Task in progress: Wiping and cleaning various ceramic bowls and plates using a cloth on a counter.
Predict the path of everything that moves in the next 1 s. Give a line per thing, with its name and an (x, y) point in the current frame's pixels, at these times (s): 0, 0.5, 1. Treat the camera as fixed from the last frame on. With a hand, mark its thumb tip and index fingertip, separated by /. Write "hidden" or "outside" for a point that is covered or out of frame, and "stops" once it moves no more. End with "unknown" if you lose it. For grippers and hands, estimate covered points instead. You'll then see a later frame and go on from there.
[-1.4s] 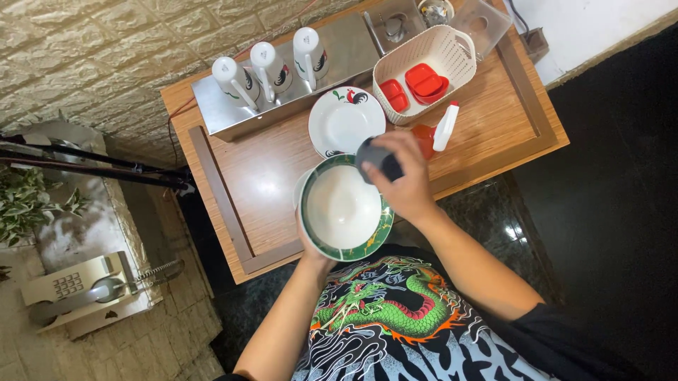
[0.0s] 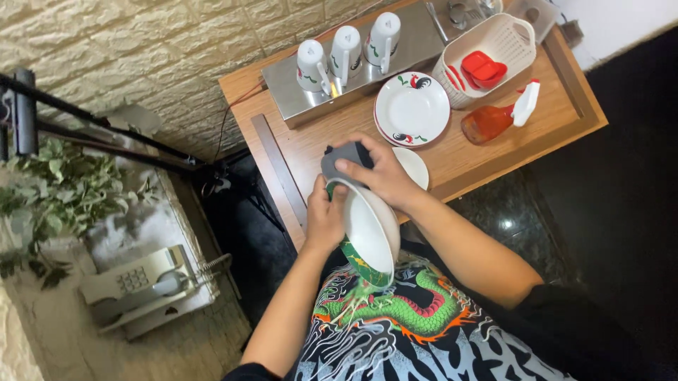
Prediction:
white bowl with green rim: (367, 231) (320, 220) hidden
dark gray cloth: (343, 162) (323, 218) (317, 221)
left hand: (348, 186)/(348, 184) (342, 207)/(346, 201) unknown
right hand: (341, 169)/(338, 152) (312, 228)/(313, 203) (309, 217)/(319, 201)

